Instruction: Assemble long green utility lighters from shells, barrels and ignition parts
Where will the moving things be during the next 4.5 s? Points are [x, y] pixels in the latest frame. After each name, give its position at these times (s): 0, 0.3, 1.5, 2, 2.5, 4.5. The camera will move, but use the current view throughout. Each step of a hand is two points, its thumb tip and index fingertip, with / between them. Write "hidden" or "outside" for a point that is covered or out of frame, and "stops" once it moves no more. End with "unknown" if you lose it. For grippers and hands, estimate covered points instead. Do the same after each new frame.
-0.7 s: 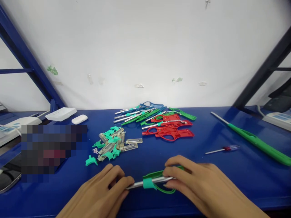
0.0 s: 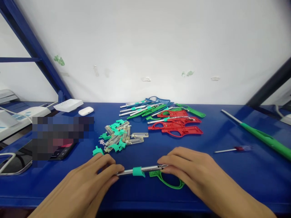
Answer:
silver barrel with teal collar and white wires: [138, 171] [137, 172] [143, 171] stops
right hand: [166, 171]/[158, 173] [166, 169]/[158, 172] [172, 165]/[168, 168] [171, 165]/[168, 168] [175, 174]/[168, 173] [171, 167]/[167, 170]

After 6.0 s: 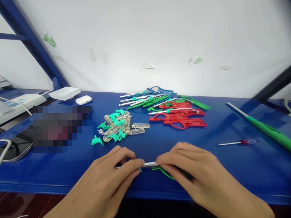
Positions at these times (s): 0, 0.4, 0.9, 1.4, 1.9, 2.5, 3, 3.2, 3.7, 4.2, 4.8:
green lighter shell half: [176, 169] [176, 169] [176, 169] [176, 169] [186, 169] [188, 169] [188, 170] [188, 170] [188, 172] [189, 174] [190, 175]
left hand: [131, 171]/[147, 162] [134, 173]/[147, 167] [140, 173]/[149, 163] [129, 175]/[155, 163] [134, 174]/[156, 163] [136, 175]/[156, 164] [136, 174]/[157, 163] [138, 173]/[158, 163] [140, 174]/[159, 164] [139, 174]/[158, 164] [137, 175]/[159, 164]
right hand: [163, 167]/[156, 170] [167, 169]/[160, 173] [165, 171]/[163, 179] [189, 161]/[182, 152] [193, 168]/[190, 167] [193, 163]/[191, 166] [191, 166]/[191, 167] [191, 167]/[191, 168] [191, 168]/[193, 170] [194, 175]/[196, 176] [196, 180]/[199, 182]

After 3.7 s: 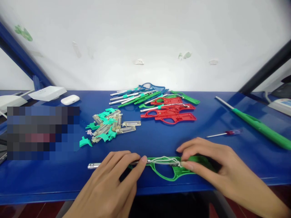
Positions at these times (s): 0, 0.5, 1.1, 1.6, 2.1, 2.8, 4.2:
right hand: [180, 162]/[182, 164] [182, 168]/[184, 169] [184, 173]/[186, 175] [181, 172]/[186, 173] [179, 169]/[185, 170] [182, 168]/[181, 174] [183, 171]/[181, 175]

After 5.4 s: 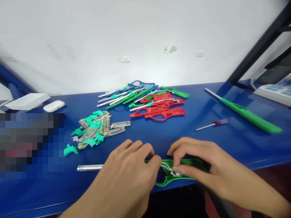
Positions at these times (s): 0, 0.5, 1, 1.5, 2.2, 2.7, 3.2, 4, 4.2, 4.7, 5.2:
silver barrel with teal collar and white wires: [121, 165] [120, 166] [120, 166] [119, 168] [118, 168] [118, 167] [117, 169] [120, 166] [120, 165] [118, 166] [115, 168]
left hand: [143, 168]/[155, 171] [140, 167]/[155, 169] [149, 164]/[157, 165] [144, 169]/[156, 167] [155, 162]/[157, 171] [150, 160]/[158, 168] [153, 164]/[161, 172] [154, 160]/[157, 167] [155, 160]/[158, 168] [131, 165]/[141, 166] [116, 168]/[136, 170]
right hand: [171, 166]/[176, 172] [173, 164]/[172, 169] [173, 163]/[171, 168] [170, 169]/[167, 171] [169, 166]/[169, 171] [168, 167]/[168, 170] [168, 169]/[169, 173] [169, 161]/[165, 158] [167, 159]/[169, 165] [169, 159]/[171, 164] [170, 161]/[172, 165]

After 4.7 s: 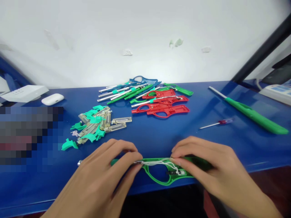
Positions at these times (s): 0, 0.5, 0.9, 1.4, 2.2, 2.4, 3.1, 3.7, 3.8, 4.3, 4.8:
silver barrel with teal collar and white wires: [119, 162] [116, 165] [117, 165] [115, 166] [117, 165] [115, 166] [116, 168] [115, 166] [117, 164] [117, 161] [115, 162]
left hand: [132, 162]/[143, 163] [117, 165]/[138, 167] [115, 166]/[139, 167] [114, 168]/[141, 166] [110, 170]/[140, 168] [110, 171]/[139, 168] [112, 171]/[142, 166] [114, 171]/[141, 170] [108, 173]/[142, 168] [122, 161]/[141, 162] [122, 164]/[140, 166]

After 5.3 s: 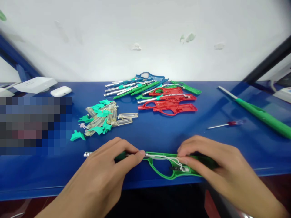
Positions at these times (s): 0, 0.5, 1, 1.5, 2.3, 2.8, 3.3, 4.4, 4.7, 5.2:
silver barrel with teal collar and white wires: [122, 156] [124, 156] [123, 156] [124, 156] [126, 152] [119, 157] [115, 157] [126, 156] [124, 155] [123, 155]
left hand: [120, 157]/[148, 158] [116, 158]/[150, 157] [122, 157]/[149, 157] [130, 161]/[148, 157] [113, 160]/[147, 151] [147, 158]/[151, 151] [150, 155]/[151, 157] [123, 163]/[155, 142] [146, 164]/[156, 147] [122, 162]/[147, 157]

